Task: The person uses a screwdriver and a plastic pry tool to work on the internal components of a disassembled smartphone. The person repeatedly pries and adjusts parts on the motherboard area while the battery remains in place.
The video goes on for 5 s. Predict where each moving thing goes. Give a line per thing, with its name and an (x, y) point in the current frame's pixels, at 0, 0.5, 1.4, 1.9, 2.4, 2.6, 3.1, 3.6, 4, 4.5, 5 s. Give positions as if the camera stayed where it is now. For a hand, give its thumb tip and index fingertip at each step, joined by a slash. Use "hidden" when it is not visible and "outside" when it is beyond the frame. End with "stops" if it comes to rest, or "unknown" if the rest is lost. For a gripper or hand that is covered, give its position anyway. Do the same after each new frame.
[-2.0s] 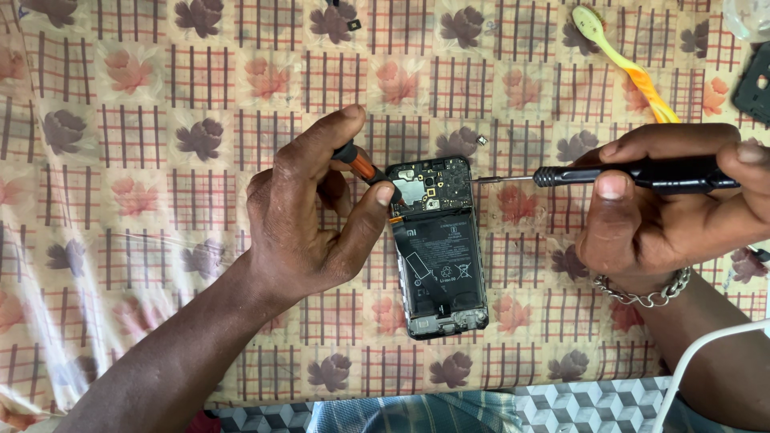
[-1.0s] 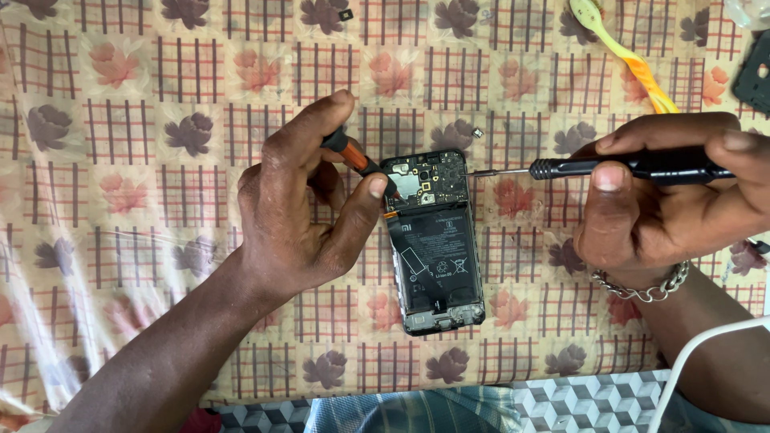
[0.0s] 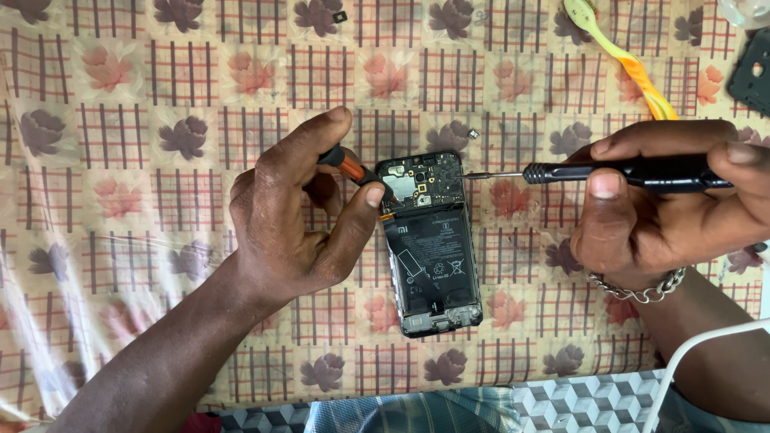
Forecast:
black screwdriver-like tool with white cord: (592, 171) (585, 169) (582, 149) (583, 128) (582, 116) (583, 112) (578, 105) (577, 105) (575, 104) (566, 111) (579, 106)
right hand: (599, 167)/(734, 141) (589, 160)/(720, 126) (594, 144)/(693, 105) (594, 127)/(676, 76) (596, 108)/(665, 66) (595, 105)/(660, 60) (587, 93)/(641, 52) (584, 93)/(635, 50) (582, 91)/(631, 47) (574, 93)/(617, 51) (588, 93)/(642, 50)

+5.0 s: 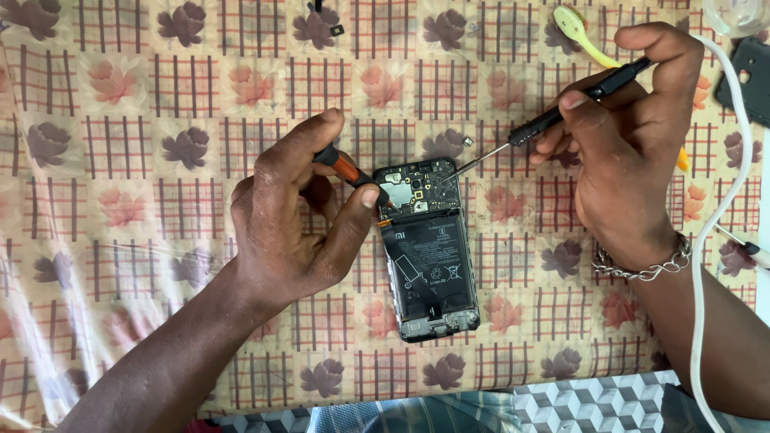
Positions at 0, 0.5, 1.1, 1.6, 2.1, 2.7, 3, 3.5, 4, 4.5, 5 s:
black screwdriver-like tool with white cord: (567, 107) (564, 108) (564, 106) (561, 105) (568, 106) (570, 114) (569, 125) (570, 128) (570, 134) (569, 140) (570, 143)
right hand: (574, 95)/(623, 52) (572, 98)/(621, 59) (566, 100)/(614, 58) (566, 90)/(610, 50) (578, 98)/(626, 62) (577, 108)/(633, 75) (577, 114)/(642, 83) (575, 117)/(645, 90) (577, 121)/(649, 95) (582, 121)/(655, 99) (577, 135)/(644, 117)

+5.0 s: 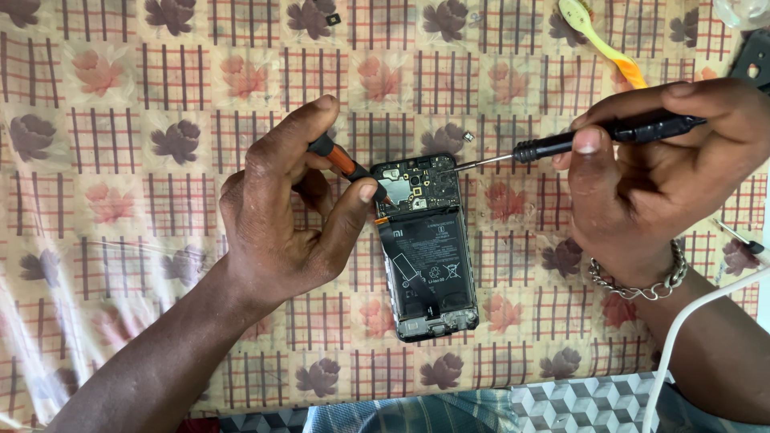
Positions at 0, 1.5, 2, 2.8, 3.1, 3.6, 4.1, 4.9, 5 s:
black screwdriver-like tool with white cord: (579, 140) (574, 107) (583, 124) stops
left hand: (369, 181)/(318, 113) (368, 175)/(320, 97) (370, 178)/(319, 105) (371, 182)/(320, 109) (372, 181)/(321, 108) (369, 179)/(318, 110) (370, 178)/(319, 104) stops
right hand: (586, 132)/(658, 113) (588, 103)/(636, 72) (594, 115)/(662, 89) (595, 115)/(663, 87) (596, 117)/(660, 94) (596, 114)/(660, 90) (596, 114)/(658, 88) (590, 110)/(653, 90) (584, 116)/(657, 95)

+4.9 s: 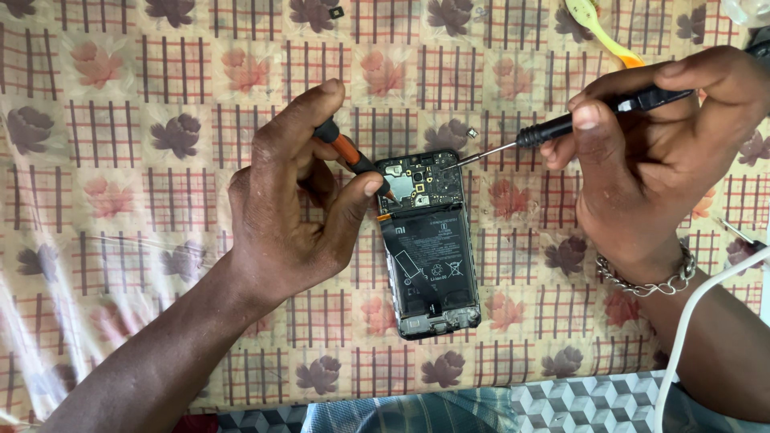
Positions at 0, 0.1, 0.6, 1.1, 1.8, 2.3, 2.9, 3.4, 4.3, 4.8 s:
black screwdriver-like tool with white cord: (580, 119) (580, 120) (577, 136) (595, 129) (595, 140) (591, 150) (596, 157) (601, 154) (592, 160) (594, 159)
right hand: (592, 108)/(656, 87) (586, 114)/(659, 92) (579, 135)/(655, 106) (612, 116)/(681, 91) (610, 131)/(630, 120) (605, 139)/(673, 145) (608, 148)/(678, 158) (611, 146)/(689, 153) (600, 152)/(673, 164) (599, 154)/(675, 169)

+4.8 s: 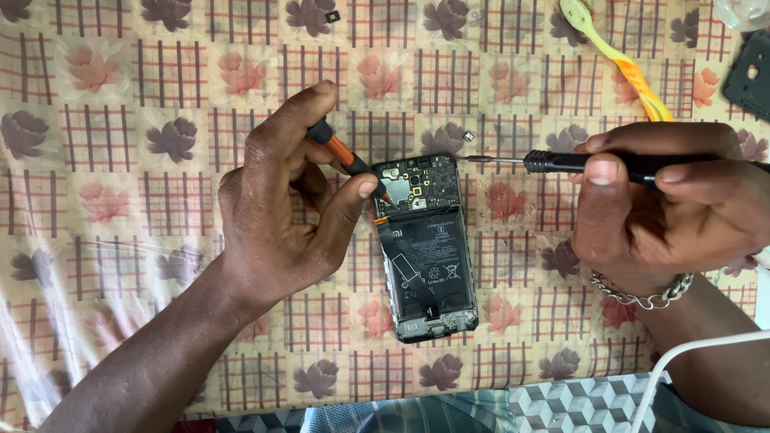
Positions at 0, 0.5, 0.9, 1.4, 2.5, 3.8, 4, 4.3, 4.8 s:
black screwdriver-like tool with white cord: (592, 162) (591, 166) (593, 151) (590, 152) (596, 149) (593, 150) (592, 150) (593, 148) (593, 134)
right hand: (598, 158)/(673, 173) (622, 171)/(693, 165) (616, 134)/(659, 111) (611, 131)/(668, 109) (622, 130)/(685, 110) (612, 132)/(691, 104) (606, 128)/(689, 100) (610, 130)/(686, 98) (611, 120)/(674, 96)

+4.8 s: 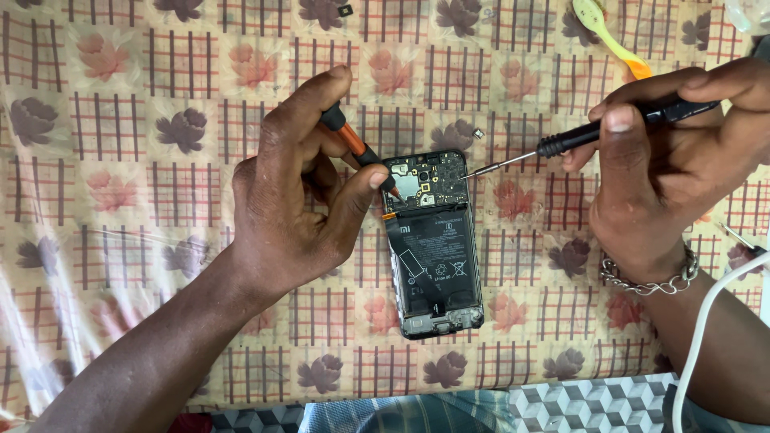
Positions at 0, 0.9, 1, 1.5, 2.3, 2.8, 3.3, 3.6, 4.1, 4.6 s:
black screwdriver-like tool with white cord: (604, 129) (595, 136) (593, 141) (592, 150) (585, 151) (585, 147) (579, 141) (588, 149) (586, 147) (590, 139)
left hand: (381, 170)/(327, 89) (384, 174)/(342, 103) (391, 176)/(345, 91) (386, 175)/(340, 89) (391, 180)/(344, 96) (389, 179)/(346, 92) (389, 175)/(341, 91) (391, 172)/(344, 81) (386, 174)/(337, 88) (387, 174)/(338, 84)
right hand: (623, 115)/(687, 90) (620, 120)/(704, 95) (610, 122)/(703, 98) (604, 142)/(691, 113) (595, 147)/(685, 118) (595, 144)/(684, 122) (587, 136)/(666, 120) (594, 142)/(679, 122) (596, 138)/(676, 130) (603, 128)/(674, 124)

